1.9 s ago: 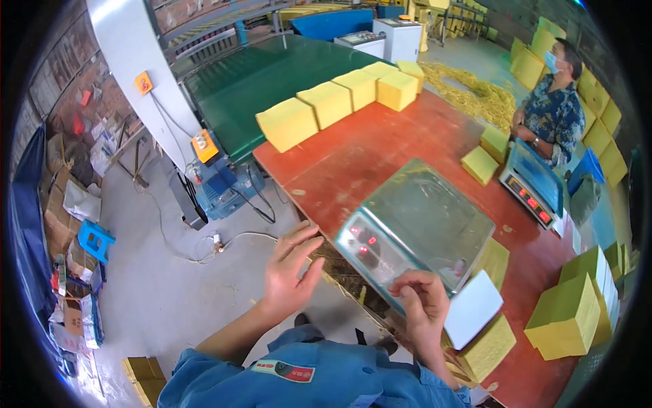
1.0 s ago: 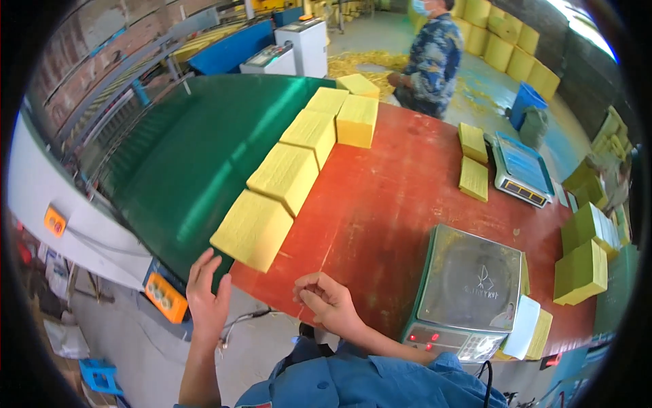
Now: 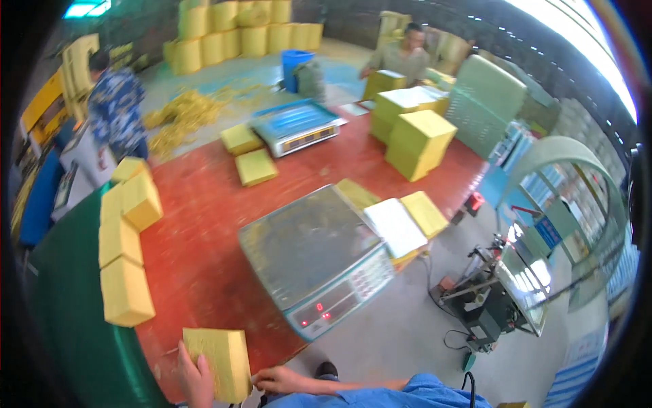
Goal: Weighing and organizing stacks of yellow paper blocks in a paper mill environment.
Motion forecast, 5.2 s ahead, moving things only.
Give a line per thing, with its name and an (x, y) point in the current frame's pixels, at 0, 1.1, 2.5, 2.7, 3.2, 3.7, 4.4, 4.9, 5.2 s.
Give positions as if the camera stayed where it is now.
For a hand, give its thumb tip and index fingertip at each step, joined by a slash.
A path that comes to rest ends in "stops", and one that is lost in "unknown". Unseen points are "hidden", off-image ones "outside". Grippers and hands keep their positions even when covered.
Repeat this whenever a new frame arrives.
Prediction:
yellow paper block: (217, 364) (224, 326) (317, 208) (315, 211) (329, 214) stops
yellow paper block: (126, 293) (126, 293) (126, 293) (126, 293) (126, 293) (129, 275) (213, 330) (235, 358) (237, 359)
left hand: (200, 357)/(180, 340) (241, 308)/(228, 287) (342, 245)/(328, 222) (338, 251)/(323, 225) (198, 331)/(172, 315) (148, 302)/(114, 291) (189, 346)/(192, 322) (193, 374)/(181, 352) (231, 382)/(227, 376)
right hand: (258, 385)/(256, 383) (275, 357)/(259, 347) (337, 217)/(328, 202) (337, 221)/(328, 207) (207, 307)/(188, 298) (110, 290)/(106, 287) (211, 312)/(224, 308) (247, 350)/(263, 344) (248, 353)/(266, 346)

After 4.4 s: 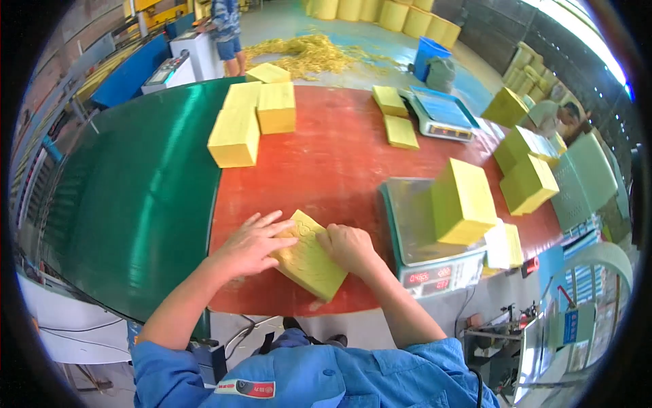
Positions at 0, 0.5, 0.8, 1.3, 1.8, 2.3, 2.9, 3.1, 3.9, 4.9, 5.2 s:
yellow paper block: (463, 202) (463, 202) (463, 202) (463, 202) (463, 202) (463, 202) (463, 202) (463, 202) (452, 218) (466, 214) (466, 214)
yellow paper block: (310, 255) (319, 291) (319, 293) (318, 300) (331, 308) (508, 173) (491, 171) (491, 171) (471, 164) (483, 162) (483, 162)
left hand: (276, 261)/(295, 239) (272, 292)/(268, 265) (301, 313)/(288, 305) (299, 323)/(299, 304) (298, 333)/(296, 311) (509, 164)/(486, 167) (488, 160)/(465, 168) (486, 160)/(465, 168) (442, 176)/(442, 172) (423, 304)/(425, 275) (447, 336)/(456, 310)
right hand: (318, 238)/(331, 239) (337, 288)/(351, 288) (339, 291)/(353, 291) (343, 309)/(352, 289) (360, 321)/(356, 292) (535, 175)/(509, 172) (513, 169)/(490, 175) (514, 170)/(489, 176) (492, 175)/(464, 174) (513, 265)/(503, 252) (516, 300)/(509, 286)

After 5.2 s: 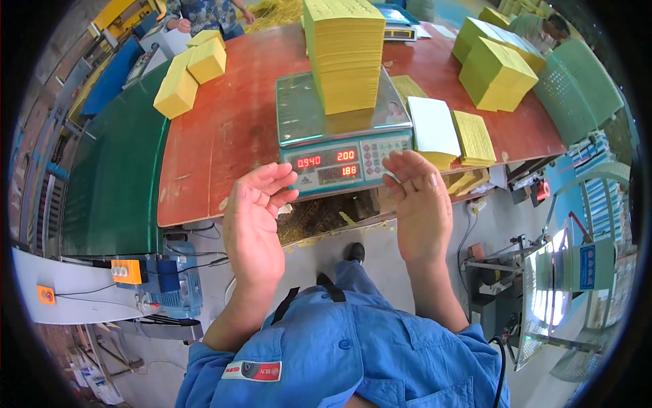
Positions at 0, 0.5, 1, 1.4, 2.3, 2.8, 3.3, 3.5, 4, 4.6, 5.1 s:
thin stack of yellow paper sheets: hidden hidden hidden (336, 11) (349, 54) (352, 102) (476, 135) (480, 135) (467, 138) (468, 136) (475, 132)
left hand: (236, 187)/(271, 166) (242, 183)/(278, 168) (336, 48)/(335, 25) (330, 33)/(329, 16) (346, 91)/(349, 71) (321, 105)/(328, 108) (461, 136)/(462, 117) (472, 144)/(472, 120) (468, 155)/(457, 132) (473, 164)/(471, 150) (441, 141)/(445, 121)
right hand: (430, 174)/(409, 152) (430, 180)/(413, 157) (421, 130)/(406, 113) (415, 89)/(401, 81) (414, 76)/(388, 69) (387, 130)/(384, 111) (491, 154)/(494, 143) (494, 152)/(495, 142) (483, 152)/(485, 141) (486, 153)/(492, 137) (456, 137)/(456, 117)

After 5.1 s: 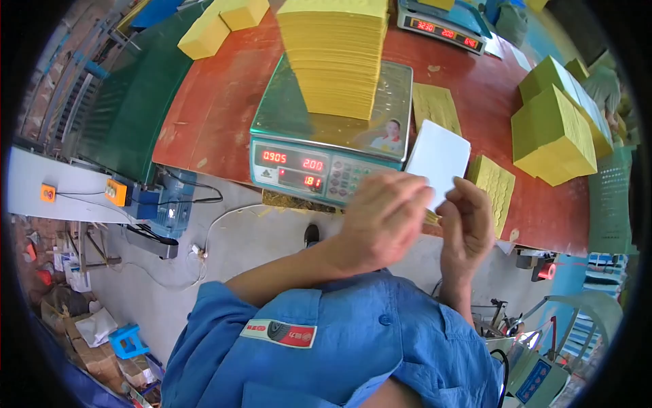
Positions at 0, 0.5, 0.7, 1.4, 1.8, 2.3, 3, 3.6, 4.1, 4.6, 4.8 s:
yellow paper block: (340, 86) (340, 86) (340, 86) (331, 115) (328, 133) (324, 133) (470, 133) (491, 130) (504, 137) (498, 132) (483, 133)
yellow paper block: (334, 31) (334, 31) (334, 31) (332, 57) (317, 73) (316, 76) (450, 76) (499, 90) (520, 103) (512, 100) (494, 96)
left hand: (413, 207)/(426, 187) (254, 115)/(257, 98) (257, 21)/(283, 23) (292, 13)/(313, 29) (295, 31)/(318, 48) (283, 35)/(308, 53) (379, 32)/(394, 43) (498, 76)/(492, 89) (520, 90)/(506, 102) (478, 93)/(477, 99) (476, 94)/(476, 100)
right hand: (444, 206)/(455, 183) (366, 149)/(375, 126) (384, 103)/(393, 90) (380, 67)/(370, 71) (375, 125)/(383, 116) (350, 158)/(347, 157) (482, 154)/(473, 136) (504, 143)/(495, 136) (514, 154)/(508, 152) (520, 159)/(529, 149) (557, 172)/(562, 169)

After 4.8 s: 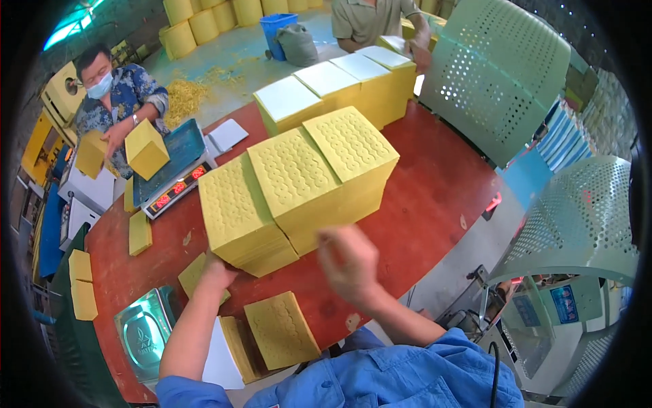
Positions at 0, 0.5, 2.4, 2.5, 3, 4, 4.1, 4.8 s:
yellow paper block: (261, 250) (283, 243) (392, 138) stops
yellow paper block: (238, 211) (267, 202) (390, 115) stops
yellow paper block: (84, 300) (84, 300) (84, 300) (84, 300) (84, 300) (94, 305) (99, 317) (136, 386)
tall yellow paper stack: (296, 189) (325, 181) hidden hidden hidden hidden hidden hidden
tall yellow paper stack: (354, 157) (384, 148) hidden hidden hidden hidden hidden hidden
left hand: (222, 231)/(234, 227) (248, 224)/(258, 221) unknown
right hand: (330, 240)/(331, 231) (411, 173)/(405, 162) (146, 404)/(133, 388) (129, 406)/(119, 394) (98, 373)/(92, 364) (100, 317)/(104, 304) (108, 333)/(111, 318) (180, 400)/(179, 397)

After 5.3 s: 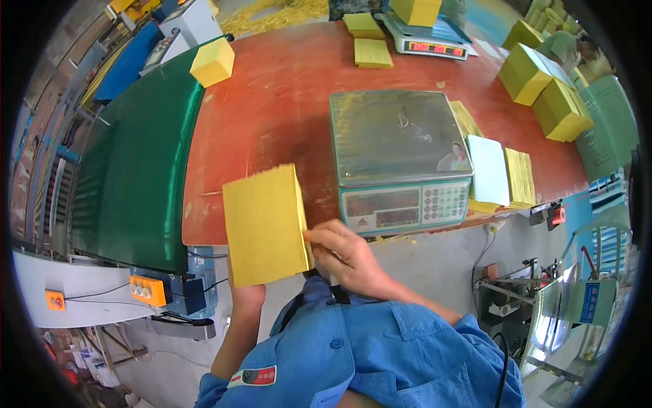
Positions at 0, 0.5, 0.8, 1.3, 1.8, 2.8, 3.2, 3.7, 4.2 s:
yellow paper block: (267, 224) (388, 122) (375, 122) (376, 116) stops
yellow paper block: (212, 62) (212, 62) (212, 62) (212, 62) (221, 64) (269, 212) (268, 216) (272, 233) (264, 242)
left hand: (244, 245)/(250, 228) (338, 142)/(351, 141) (320, 170)/(327, 159) (203, 85)/(208, 80) (208, 69)/(204, 69) (246, 180)/(243, 146) (252, 244)/(257, 240) (249, 254)/(254, 238) (229, 253)/(247, 242)
right hand: (318, 254)/(308, 235) (406, 125)/(403, 106) (380, 132)/(374, 113) (220, 83)/(223, 67) (213, 53)/(217, 44) (299, 233)/(308, 214) (284, 221)/(291, 197) (309, 243)/(318, 234) (297, 245)/(305, 234)

